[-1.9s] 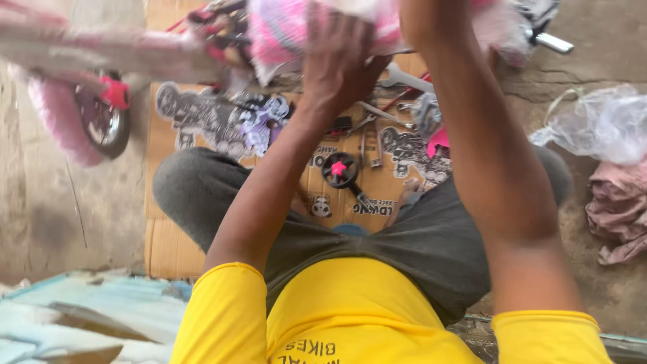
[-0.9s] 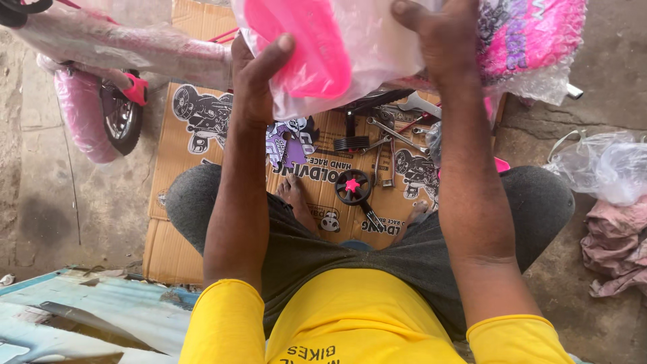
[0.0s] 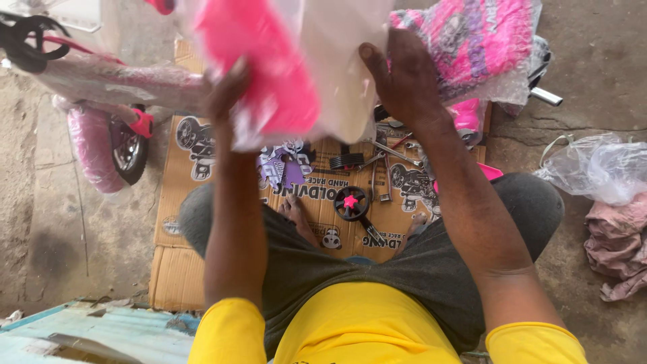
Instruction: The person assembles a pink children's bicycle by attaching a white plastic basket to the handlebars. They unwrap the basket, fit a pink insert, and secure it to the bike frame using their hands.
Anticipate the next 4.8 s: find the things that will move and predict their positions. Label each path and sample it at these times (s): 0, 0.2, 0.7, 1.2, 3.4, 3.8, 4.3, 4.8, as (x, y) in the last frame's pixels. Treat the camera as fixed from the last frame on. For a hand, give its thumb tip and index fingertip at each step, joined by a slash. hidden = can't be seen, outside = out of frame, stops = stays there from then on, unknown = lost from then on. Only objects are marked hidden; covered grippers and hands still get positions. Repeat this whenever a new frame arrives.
clear plastic bag: (298, 71) (318, 51) (337, 27) (332, 34) hidden (355, 56) (358, 62) (356, 61)
white basket panel: (339, 66) (344, 62) (281, 33) (288, 23) hidden (284, 44) (280, 48) (289, 55)
pink basket insert: (261, 66) (298, 31) (371, 34) (361, 56) hidden (382, 70) (383, 66) (372, 67)
left hand: (250, 75)/(249, 66) (281, 20)/(281, 7) (358, 47)/(364, 29) (364, 92)/(361, 78) unknown
right hand: (367, 48)/(377, 49) (361, 71)/(383, 53) (368, 82)/(369, 67) (402, 51)/(411, 18) (386, 140)/(389, 136) (393, 133)/(392, 122) (399, 152)/(398, 146) (382, 126)/(378, 107)

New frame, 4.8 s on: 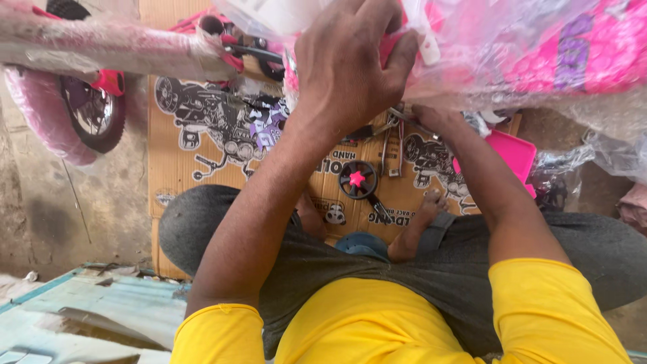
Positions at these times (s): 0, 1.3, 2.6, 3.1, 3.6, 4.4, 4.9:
clear plastic bag: (374, 25) outside outside (344, 23) (331, 8) (394, 26) (413, 97)
white basket panel: (273, 15) outside outside outside (291, 3) outside (426, 47)
pink basket insert: (396, 35) (407, 29) (385, 25) (349, 37) (368, 58) (371, 57) (403, 129)
red-handled screwdriver: hidden (401, 51) (399, 195) stops
left hand: (411, 33)/(389, 30) outside outside/(348, 5) outside (350, 41)/(340, 48) outside/(358, 14) (410, 84)/(391, 53)
right hand: (399, 87)/(396, 61) (419, 74)/(429, 75) (359, 80)/(375, 54) (339, 164)/(336, 147) outside (423, 24)/(417, 26) (424, 82)/(429, 87)

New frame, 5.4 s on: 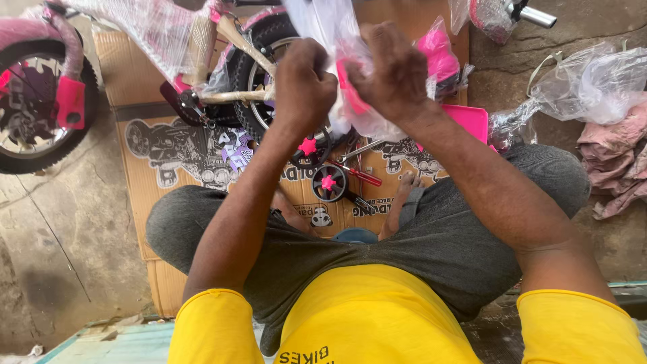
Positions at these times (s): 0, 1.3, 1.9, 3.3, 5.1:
clear plastic bag: (344, 66) (413, 77) (377, 78) (407, 106) (387, 112)
white basket panel: (323, 30) (452, 30) (368, 52) (401, 82) hidden
pink basket insert: (352, 89) (423, 103) (363, 130) (390, 147) (346, 116)
left hand: (320, 68)/(317, 64) (370, 103)/(362, 46) (366, 109)/(360, 114) (355, 123)/(347, 124) (309, 69)/(305, 71)
right hand: (353, 62)/(367, 39) (407, 33)/(414, 42) (430, 14)/(434, 32) unknown

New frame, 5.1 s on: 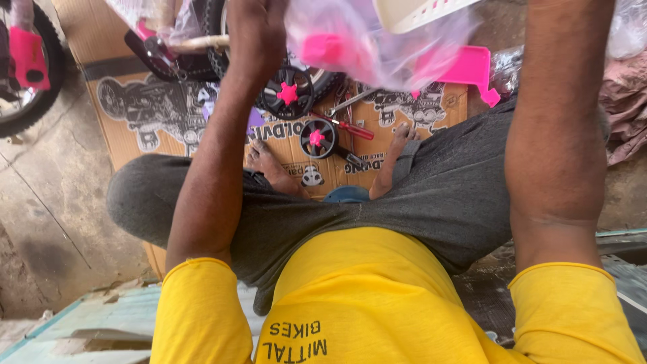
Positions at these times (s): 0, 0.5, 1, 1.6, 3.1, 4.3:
clear plastic bag: (374, 45) (360, 27) (357, 25) (376, 70) hidden (196, 122)
white basket panel: hidden hidden outside outside (415, 41) (444, 43)
pink basket insert: (329, 53) (324, 39) (316, 36) hidden (439, 6) (380, 99)
left hand: outside outside/(291, 0) outside/(293, 2) (350, 19)/(349, 37) outside (335, 25)/(333, 31)

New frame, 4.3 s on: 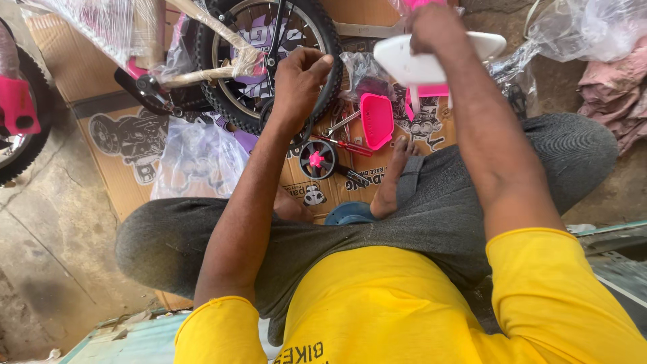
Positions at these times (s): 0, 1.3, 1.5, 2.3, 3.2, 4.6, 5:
white basket panel: (435, 59) (321, 37) (320, 28) (344, 79) (290, 49) (322, 36) (264, 53)
left hand: (329, 55)/(327, 60) (297, 59)/(258, 38) (264, 46)/(245, 21) (318, 60)/(334, 72) (220, 34)/(243, 42) (243, 72)/(280, 32) (263, 47)/(256, 36)
right hand: (415, 54)/(410, 35) (399, 15)/(405, 7) (397, 6)/(396, 9) (380, 6)/(392, 18) unknown

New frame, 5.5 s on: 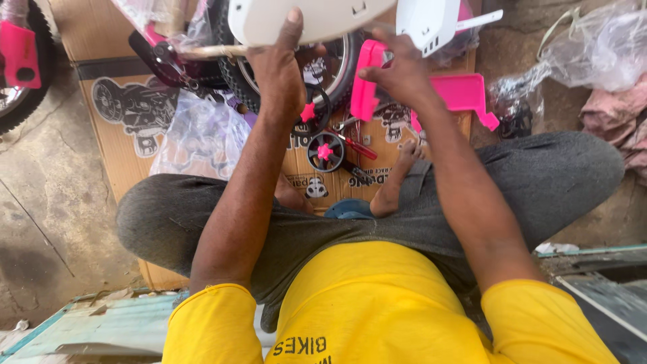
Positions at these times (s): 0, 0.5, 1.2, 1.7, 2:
white basket panel: (303, 17) outside outside outside outside
pink basket insert: (368, 79) (433, 62) (391, 27) (396, 16) outside
left hand: (294, 15)/(293, 9) (308, 23)/(304, 9) (321, 35)/(328, 11) (326, 43)/(351, 34) (339, 57)/(357, 48)
right hand: (362, 78)/(377, 37) (441, 58)/(442, 7) (414, 36)/outside (415, 32)/outside (423, 27)/outside

